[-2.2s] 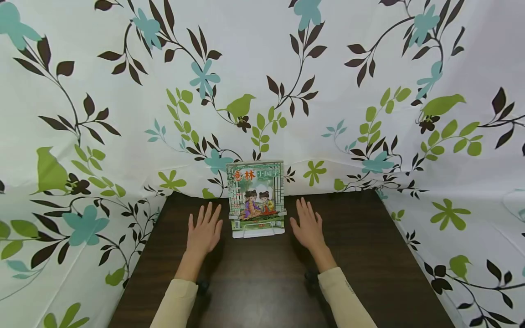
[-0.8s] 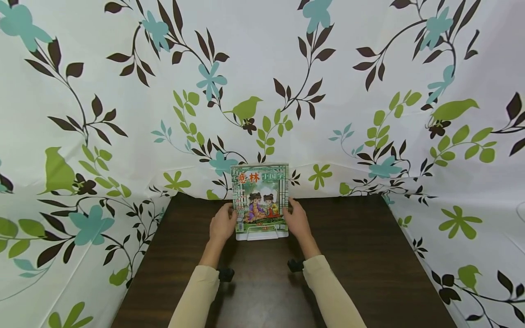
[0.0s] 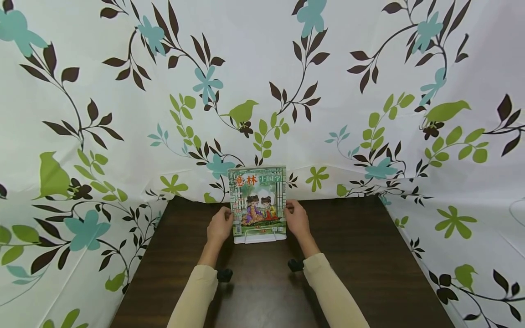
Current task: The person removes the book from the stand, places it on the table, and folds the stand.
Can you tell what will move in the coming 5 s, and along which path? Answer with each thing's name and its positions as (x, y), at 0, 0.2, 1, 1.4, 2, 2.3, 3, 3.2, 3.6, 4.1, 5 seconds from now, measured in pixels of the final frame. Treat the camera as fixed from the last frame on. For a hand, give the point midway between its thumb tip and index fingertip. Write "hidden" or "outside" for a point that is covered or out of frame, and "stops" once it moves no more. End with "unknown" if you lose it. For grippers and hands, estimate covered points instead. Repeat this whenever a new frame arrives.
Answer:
green illustrated magazine: (258, 200) (258, 201) (257, 199) (257, 196) (258, 193) (258, 192) (261, 185) (262, 184) (272, 178) (294, 181) (328, 197)
left hand: (228, 216) (228, 215) (228, 213) (227, 209) (229, 206) (229, 204) (230, 199) (231, 197) (240, 194) (260, 193) (294, 203)
right hand: (283, 206) (284, 206) (283, 205) (283, 202) (285, 197) (286, 195) (289, 192) (290, 191) (300, 189) (323, 192) (360, 212)

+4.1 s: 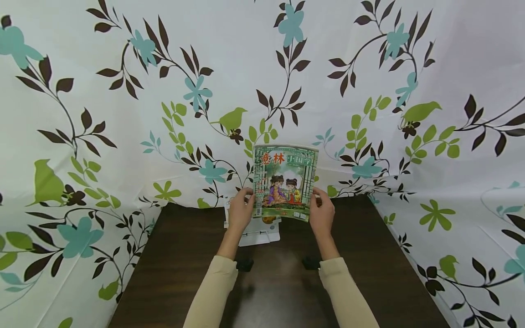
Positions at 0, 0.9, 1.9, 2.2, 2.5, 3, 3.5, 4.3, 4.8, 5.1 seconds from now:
green illustrated magazine: (284, 182) (317, 196) (325, 218) (326, 223) (323, 228) (323, 233) (321, 237) stops
left hand: (252, 195) (284, 204) (296, 219) (297, 220) (296, 225) (296, 228) (295, 233) (295, 235) stops
right hand: (312, 192) (347, 209) (357, 232) (355, 236) (353, 239) (350, 242) (349, 244) (350, 241) (352, 245) (352, 246)

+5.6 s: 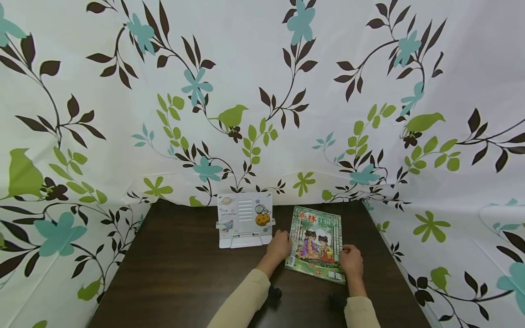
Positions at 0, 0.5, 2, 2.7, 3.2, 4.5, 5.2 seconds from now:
left hand: (288, 241) (283, 221) (223, 197) (221, 198) (221, 197) (217, 197) (215, 199)
right hand: (344, 252) (338, 238) (273, 241) (265, 248) (261, 254) (259, 251) (259, 247)

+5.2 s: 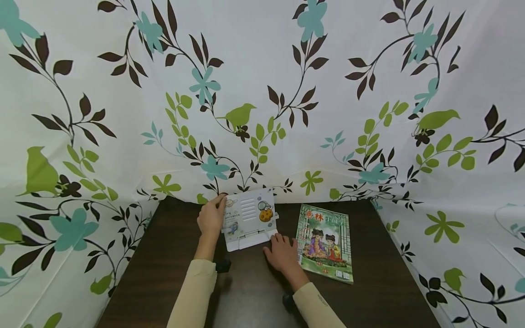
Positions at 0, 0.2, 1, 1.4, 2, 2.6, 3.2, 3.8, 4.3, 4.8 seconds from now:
left hand: (222, 197) (220, 198) (218, 202) (217, 205) (216, 209) (217, 214) (217, 216) (219, 220) (221, 224) (224, 227)
right hand: (266, 246) (266, 246) (267, 241) (267, 238) (267, 237) (267, 236) (266, 234) (266, 232) (264, 227) (264, 228)

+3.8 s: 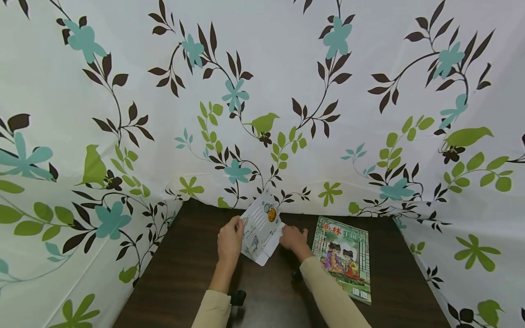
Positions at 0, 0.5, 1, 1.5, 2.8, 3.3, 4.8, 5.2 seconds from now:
left hand: (238, 222) (240, 225) (243, 229) (245, 231) (251, 235) (255, 236) stops
right hand: (282, 239) (280, 234) (280, 234) (281, 233) (275, 225) (272, 222) (252, 226) (252, 226)

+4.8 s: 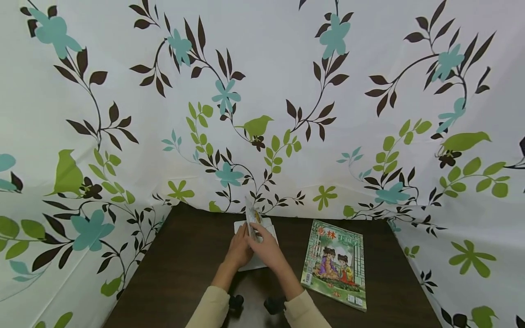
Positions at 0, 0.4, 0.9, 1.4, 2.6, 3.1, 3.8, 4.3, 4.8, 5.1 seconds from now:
left hand: (247, 237) (250, 239) (251, 238) (255, 235) (257, 241) (258, 242) (252, 230) (254, 230) (244, 237) (236, 241)
right hand: (245, 232) (245, 232) (248, 231) (260, 227) (265, 228) (266, 227) (264, 228) (256, 231) (245, 238) (238, 245)

